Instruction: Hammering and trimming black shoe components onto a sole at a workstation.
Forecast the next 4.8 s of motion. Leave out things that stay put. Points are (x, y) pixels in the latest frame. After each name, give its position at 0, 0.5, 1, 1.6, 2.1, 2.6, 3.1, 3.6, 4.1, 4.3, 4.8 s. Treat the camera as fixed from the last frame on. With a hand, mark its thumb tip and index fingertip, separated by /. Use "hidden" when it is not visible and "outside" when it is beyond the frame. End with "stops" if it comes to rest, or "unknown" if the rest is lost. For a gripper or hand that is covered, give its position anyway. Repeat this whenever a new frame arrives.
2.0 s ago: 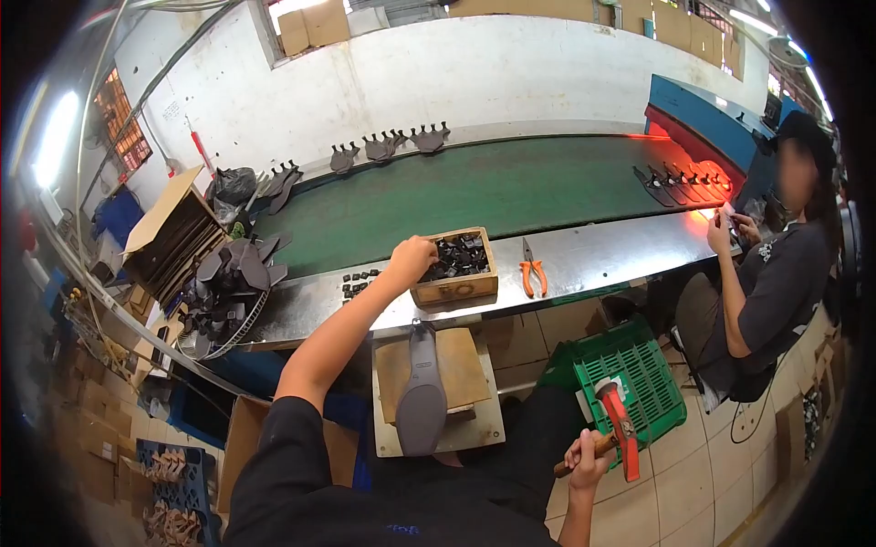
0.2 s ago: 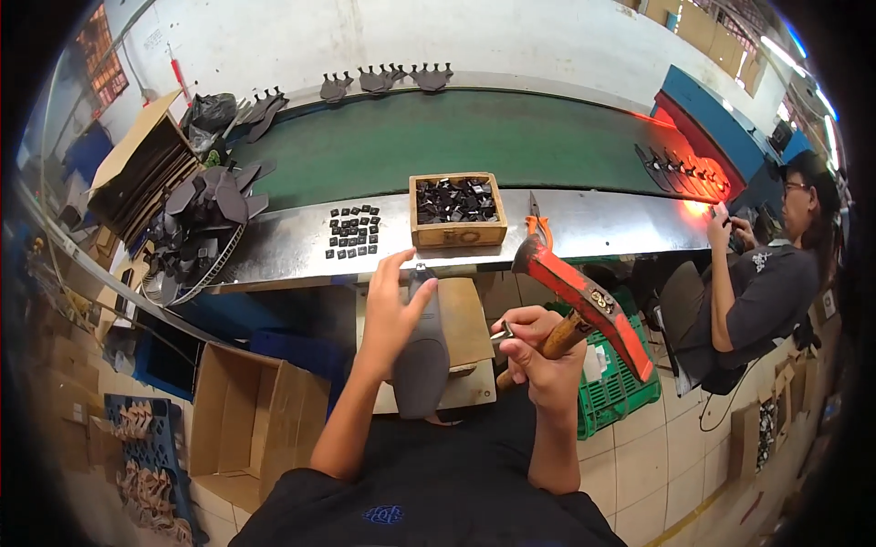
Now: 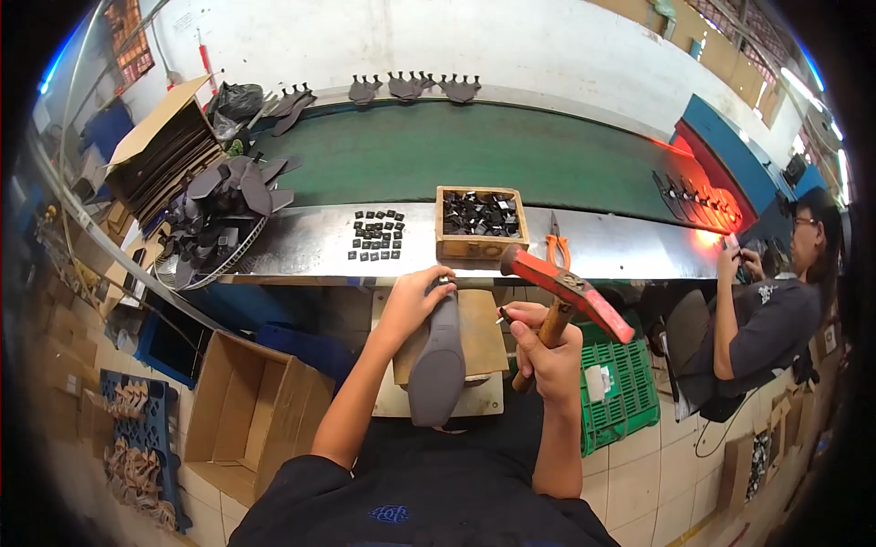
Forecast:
red-headed hammer with wooden handle: (560, 312) (474, 291) (467, 299) (491, 282) (482, 321) (517, 341) (489, 338) (502, 323) (453, 336) stops
dark high-heel shoe sole: (441, 356) (471, 381) (471, 382) (470, 379) (468, 385) (469, 389) (469, 393) (469, 388) (498, 485) (498, 510) outside
small black heel tip: (504, 316) (453, 310) (452, 312) (453, 309) (455, 313) (456, 316) (455, 318) (454, 320) (468, 413) (479, 433) (509, 480)
left hand: (455, 290)/(451, 276) (459, 324)/(454, 305) (457, 323)/(454, 302) (458, 320)/(456, 303) (457, 325)/(459, 310) (460, 345)/(436, 277) (457, 347)/(431, 277) (452, 339)/(455, 312) (468, 440)/(450, 445) (474, 457)/(467, 462) (486, 506)/(494, 506)
right hand: (513, 326)/(511, 314) (465, 310)/(464, 295) (466, 312)/(464, 298) (478, 320)/(481, 301) (489, 360)/(492, 321) (517, 379)/(517, 357) (490, 373)/(494, 340) (499, 356)/(504, 323) (474, 366)/(465, 346) (486, 440)/(464, 421) (511, 494)/(496, 474)

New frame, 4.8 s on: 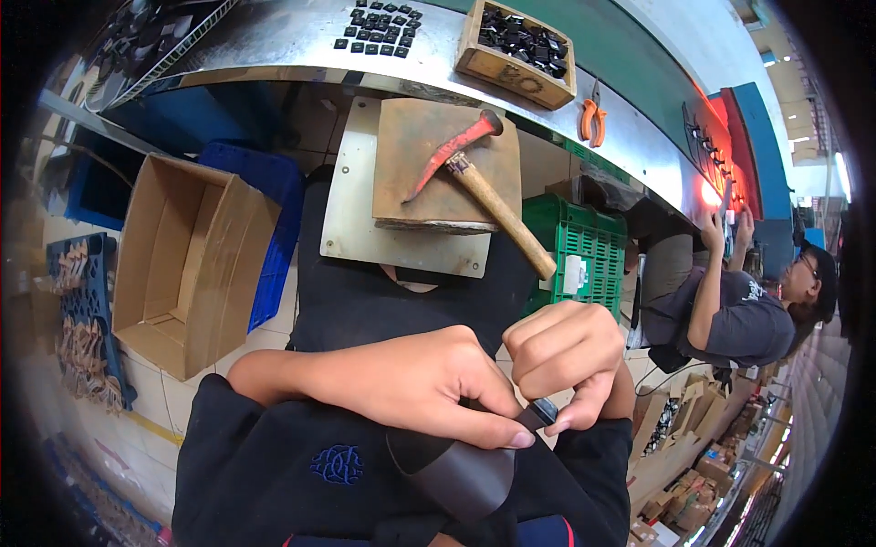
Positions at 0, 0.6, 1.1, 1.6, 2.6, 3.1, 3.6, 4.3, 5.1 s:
red-headed hammer with wooden handle: (471, 178) (471, 178) (471, 178) (471, 178) (471, 178) (471, 178) (471, 178) (617, 174) (605, 196)
dark high-heel shoe sole: (472, 465) (490, 425) (507, 407) (508, 413) (503, 404) (499, 404) (507, 374) (476, 205) (471, 212)
small black heel tip: (542, 410) (530, 354) (535, 335) (532, 342) (532, 328) (525, 325) hidden hidden hidden
left hand: (508, 445)/(509, 438) (512, 394)/(484, 389) (526, 368)/(525, 394) (524, 372)/(522, 395) (533, 356)/(525, 397) (529, 356)/(524, 387) (513, 325)/(515, 333) (470, 133)/(470, 114) (461, 144)/(460, 114)
right hand: (546, 433)/(526, 398) (561, 393)/(512, 331) (604, 336)/(506, 341) (580, 337)/(502, 347) (570, 335)/(505, 329) (544, 345)/(496, 321) (508, 305)/(498, 281) (584, 244)/(575, 216) (587, 262)/(573, 238)

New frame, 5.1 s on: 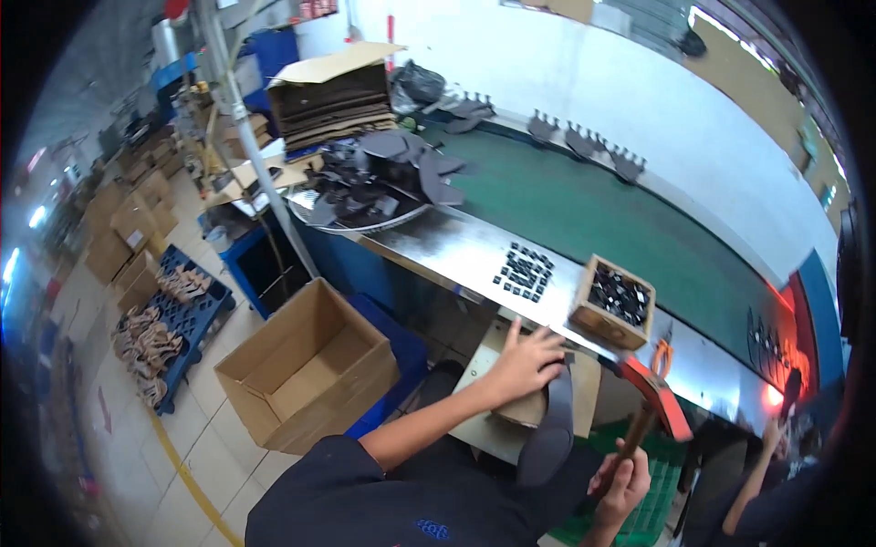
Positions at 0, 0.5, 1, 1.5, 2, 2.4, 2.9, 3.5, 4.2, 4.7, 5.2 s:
red-headed hammer with wooden handle: (646, 413) (629, 458) (592, 466) (589, 469) (594, 463) (588, 464) (590, 463) (593, 465) (633, 447) (674, 401) (675, 437)
dark high-heel shoe sole: (554, 421) (411, 109) hidden hidden hidden hidden hidden hidden hidden hidden hidden
dark high-heel shoe sole: hidden hidden (719, 370) (719, 370) (719, 370) (734, 398) (558, 422) (572, 432) stops
small black heel tip: hidden hidden hidden hidden hidden hidden hidden hidden hidden (622, 390) (609, 420)
left hand: (559, 373)/(564, 351) (361, 111)/(343, 121) (494, 307)/(495, 289) (562, 364)/(558, 343) (703, 397)/(711, 363) (721, 391)/(725, 381) (575, 363)/(584, 353) (600, 292)/(597, 290) (611, 282)/(607, 279) (614, 384)/(614, 381) (592, 417)/(601, 400)
right hand: (623, 457)/(619, 443) (606, 478)/(597, 478) (575, 485)/(562, 489) (567, 484)/(558, 489) (569, 476)/(560, 482) (561, 478)/(554, 483) (566, 479)/(560, 484) (566, 482)/(561, 486) (600, 453)/(602, 440) (627, 410)/(627, 389) (611, 434)/(620, 420)

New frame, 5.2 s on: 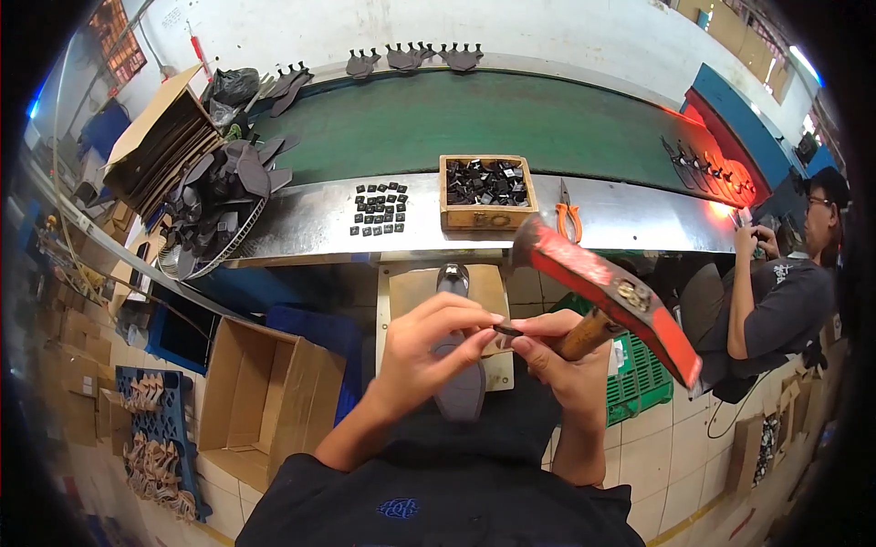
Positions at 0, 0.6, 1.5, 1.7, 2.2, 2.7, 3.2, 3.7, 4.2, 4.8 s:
red-headed hammer with wooden handle: (602, 317) (500, 237) (450, 271) (441, 277) (490, 271) (466, 302) (508, 299) (502, 274) (481, 262) (457, 312)
dark high-heel shoe sole: (458, 369) (457, 358) (467, 359) (466, 361) (464, 358) (466, 361) (466, 360) (463, 359) (467, 431) (479, 455)
small black heel tip: (506, 330) (463, 275) (444, 291) (445, 291) (449, 292) (449, 292) (449, 292) (447, 295) (473, 377) (491, 391)
left hand: (485, 334)/(485, 312) (454, 296)/(447, 281) (448, 307)/(441, 287) (448, 301)/(443, 281) (449, 302)/(449, 286) (450, 303)/(449, 286) (458, 328)/(414, 252) (456, 332)/(428, 261) (471, 396)/(461, 386) (494, 409)/(505, 433)
right hand: (516, 346)/(519, 325) (468, 285)/(472, 276) (456, 296)/(452, 276) (456, 298)/(450, 277) (500, 334)/(498, 291) (493, 359)/(494, 315) (524, 356)/(526, 314) (521, 335)/(523, 292) (509, 313)/(504, 273) (514, 380)/(469, 391)

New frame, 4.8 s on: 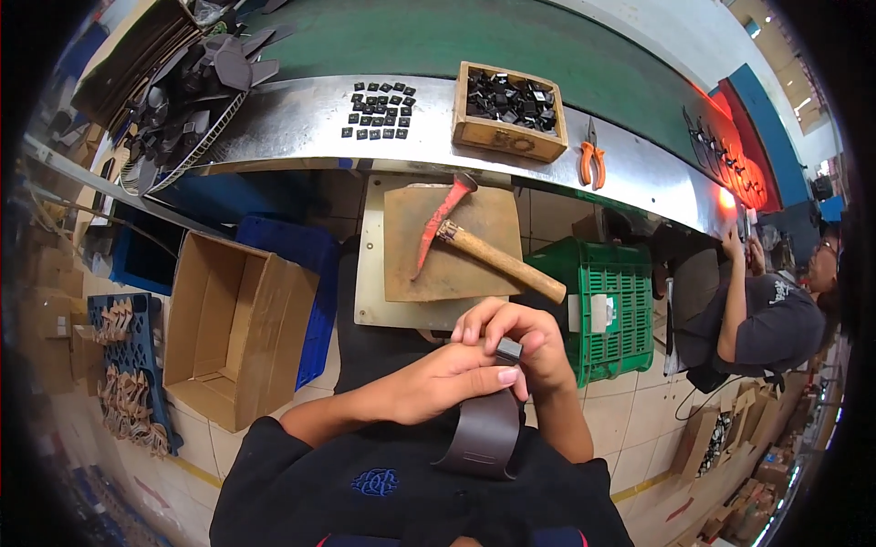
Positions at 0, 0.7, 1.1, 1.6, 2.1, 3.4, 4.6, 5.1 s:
dark high-heel shoe sole: (486, 424) (496, 449) (487, 432) (495, 436) (492, 439) (467, 338) (446, 435) (443, 437)
orange-handled pliers: (591, 155) (591, 155) (591, 155) (591, 155) (591, 155) hidden (517, 362) (513, 373)
small black heel tip: (509, 350) (525, 388) (511, 375) (516, 375) (513, 380) hidden (445, 362) (448, 364)
left hand: (513, 374)/(515, 399) (520, 408)/(519, 435) (511, 392)/(512, 427) (513, 395)/(519, 421) (510, 396)/(513, 426) (450, 302)/(461, 322) (451, 381)/(466, 405) (452, 386)/(459, 413)
right hand: (545, 345)/(480, 346) (576, 374)/(507, 396) (549, 364)/(483, 380) (561, 367)/(489, 379) (561, 365)/(481, 377) (567, 132)/(562, 129) (530, 398)/(534, 362) (529, 408)/(540, 379)

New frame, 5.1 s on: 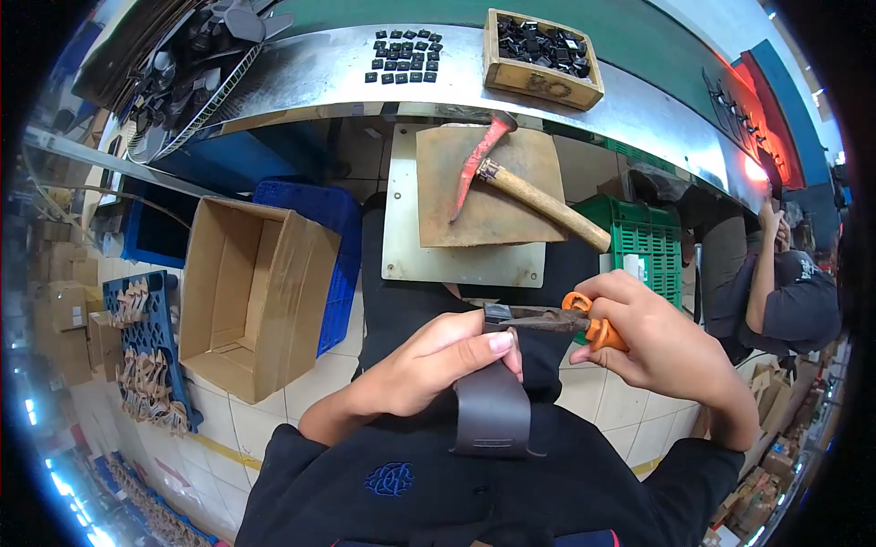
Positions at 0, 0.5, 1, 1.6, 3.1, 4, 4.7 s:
red-headed hammer with wooden handle: (506, 182) (506, 182) (506, 182) (506, 182) (506, 182) (503, 181) (598, 190)
dark high-heel shoe sole: (491, 399) (485, 403) (501, 398) (502, 405) (495, 397) (476, 350) (521, 243)
orange-handled pliers: (572, 321) (572, 323) (576, 314) (577, 319) (619, 282) (644, 77) (644, 77)
small black heel tip: (497, 313) (499, 317) (496, 310) (499, 311) (500, 307) (468, 253) (491, 151)
left hand: (503, 338)/(508, 371) (505, 337)/(511, 378) (503, 330)/(507, 368) (507, 331)/(510, 371) (509, 332)/(510, 371) (492, 289)/(498, 293) (497, 164)/(489, 144)
right hand: (582, 365)/(594, 332) (585, 363)/(589, 335) (579, 369)/(587, 329) (583, 366)/(602, 334) (621, 324)/(632, 294) (533, 225)/(548, 196) (582, 262)/(580, 239)

